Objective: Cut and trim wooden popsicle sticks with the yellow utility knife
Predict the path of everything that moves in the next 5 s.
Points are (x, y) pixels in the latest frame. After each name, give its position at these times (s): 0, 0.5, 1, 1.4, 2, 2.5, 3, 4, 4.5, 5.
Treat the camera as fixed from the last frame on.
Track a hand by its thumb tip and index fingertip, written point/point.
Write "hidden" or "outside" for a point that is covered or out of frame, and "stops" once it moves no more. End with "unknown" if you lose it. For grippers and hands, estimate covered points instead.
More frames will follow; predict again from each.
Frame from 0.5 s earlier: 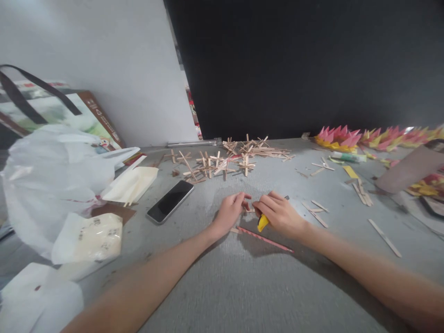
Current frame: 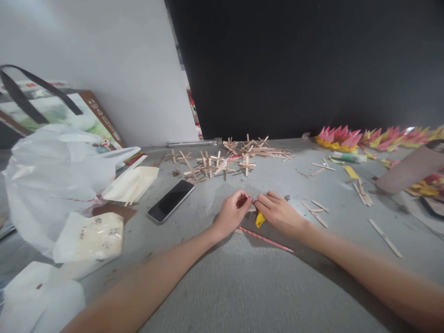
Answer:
yellow and black utility knife: (260, 218) (264, 209) (266, 220) (267, 216) (267, 210) (265, 210) (268, 209) (264, 219) (280, 227) (280, 201)
wooden popsicle stick: (248, 200) (250, 198) (243, 193) (247, 191) (253, 201) (253, 201) (251, 198) (248, 194) (242, 190) (240, 190)
left hand: (253, 199)/(250, 204) (251, 196)/(248, 200) (244, 191)/(239, 194) (248, 193)/(240, 192) (256, 201)/(255, 203) (255, 200)/(254, 204) (251, 194)/(248, 197) (253, 196)/(249, 205) (245, 190)/(245, 197) (244, 188)/(244, 196)
right hand: (259, 208)/(260, 213) (267, 203)/(261, 205) (260, 210)/(257, 213) (263, 206)/(252, 197) (261, 203)/(258, 202) (263, 203)/(259, 204) (262, 201)/(261, 202) (258, 211)/(254, 210) (268, 217)/(261, 212) (277, 193)/(269, 197)

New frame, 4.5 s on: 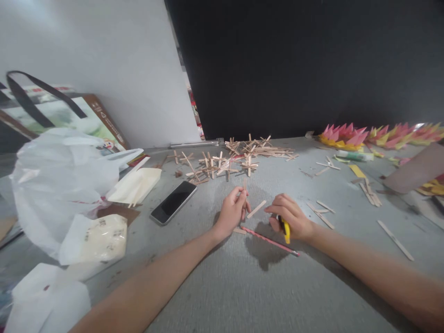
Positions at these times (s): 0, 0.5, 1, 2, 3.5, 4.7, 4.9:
yellow and black utility knife: (284, 228) (284, 202) (281, 201) (282, 207) (270, 207) stops
left hand: (248, 190)/(248, 197) (247, 189)/(247, 196) (245, 189)/(246, 196) (243, 190)/(245, 197) (247, 193)/(243, 192) (253, 194)/(246, 189) (253, 195)/(246, 188)
right hand: (272, 218)/(265, 214) (281, 194)/(272, 197) (271, 197)/(270, 201) (272, 201)/(271, 209) (266, 210)/(257, 198) stops

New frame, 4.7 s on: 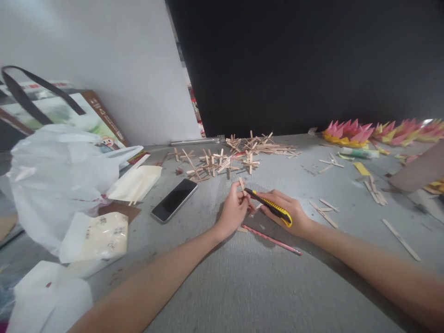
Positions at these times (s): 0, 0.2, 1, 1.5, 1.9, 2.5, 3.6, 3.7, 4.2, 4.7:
yellow and black utility knife: (271, 205) (271, 205) (271, 206) (271, 206) (269, 207) (269, 209) (273, 206) (275, 203) (280, 199) (281, 191)
left hand: (254, 192)/(247, 187) (254, 193)/(248, 186) (255, 194)/(243, 177) (254, 194)/(243, 177) (254, 194)/(242, 177) (254, 194)/(241, 176) (253, 196)/(246, 177) (252, 197)/(247, 177) (251, 194)/(243, 176) (256, 193)/(250, 192)
right hand: (266, 209)/(256, 195) (266, 209)/(256, 195) (266, 210)/(257, 196) (266, 210)/(257, 196) (266, 211)/(254, 197) (266, 217)/(253, 200) (267, 208)/(259, 197) (268, 206)/(261, 195) (274, 198)/(265, 194) (273, 191)/(268, 185)

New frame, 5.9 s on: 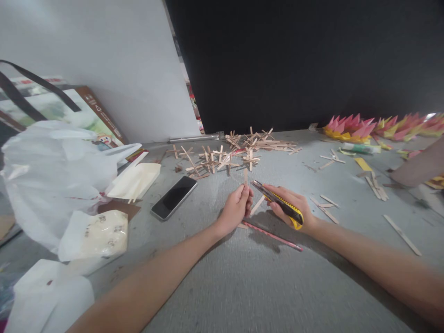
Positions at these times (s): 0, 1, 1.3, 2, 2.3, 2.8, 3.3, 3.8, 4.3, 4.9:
yellow and black utility knife: (280, 203) (274, 203) (277, 207) (277, 205) (275, 202) (276, 204) (279, 207) (285, 199) (284, 195) (283, 192)
wooden popsicle stick: (246, 179) (248, 180) (253, 181) (249, 179) (246, 178) (247, 180) (250, 182) (254, 183) (253, 182) (251, 181)
right hand: (272, 204)/(264, 188) (268, 206)/(258, 190) (267, 209)/(260, 192) (268, 204)/(259, 191) (267, 202)/(259, 189) (267, 203)/(259, 190) (269, 204)/(261, 195) (277, 195)/(267, 191) (278, 190)/(267, 189) (276, 188)/(265, 187)

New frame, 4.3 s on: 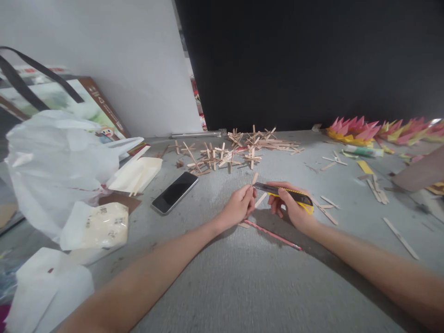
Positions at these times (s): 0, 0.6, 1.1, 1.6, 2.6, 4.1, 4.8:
yellow and black utility knife: (285, 194) (284, 191) (285, 190) (289, 189) (274, 198) (276, 203) (274, 209)
wooden popsicle stick: (254, 180) (252, 179) (253, 178) (258, 193) (251, 189) (248, 183) (250, 180)
left hand: (255, 187)/(255, 198) (253, 185)/(254, 196) (254, 185)/(254, 196) (262, 192)/(263, 205) (254, 184)/(248, 190) (259, 189)/(254, 182) (258, 190)/(253, 182)
right hand: (279, 188)/(268, 187) (277, 187)/(266, 185) (278, 186)/(267, 184) (279, 190)/(279, 174) (267, 199)/(259, 187) (267, 202)/(259, 190) (266, 206)/(258, 192)

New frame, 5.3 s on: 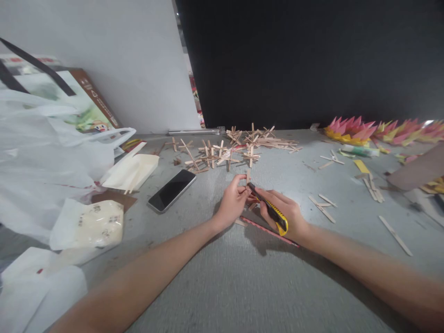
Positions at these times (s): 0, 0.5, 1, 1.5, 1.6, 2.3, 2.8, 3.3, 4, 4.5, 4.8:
yellow and black utility knife: (271, 209) (272, 203) (272, 202) (270, 208) (272, 205) (276, 198) (275, 199) (278, 199) (279, 193) (276, 199) (273, 201)
left hand: (257, 187)/(250, 182) (254, 184)/(248, 183) (255, 184)/(252, 184) (255, 186)/(252, 187) (255, 186)/(251, 187) (254, 184)/(250, 186) (252, 181)/(250, 185) stops
right hand: (262, 209)/(255, 190) (264, 202)/(256, 187) (264, 199)/(260, 188) (263, 203)/(258, 191) (264, 202)/(259, 191) (265, 195)/(263, 189) (264, 195)/(263, 188) (264, 196)/(262, 187) (269, 190)/(264, 184) (265, 196)/(261, 187) (263, 200)/(259, 190)

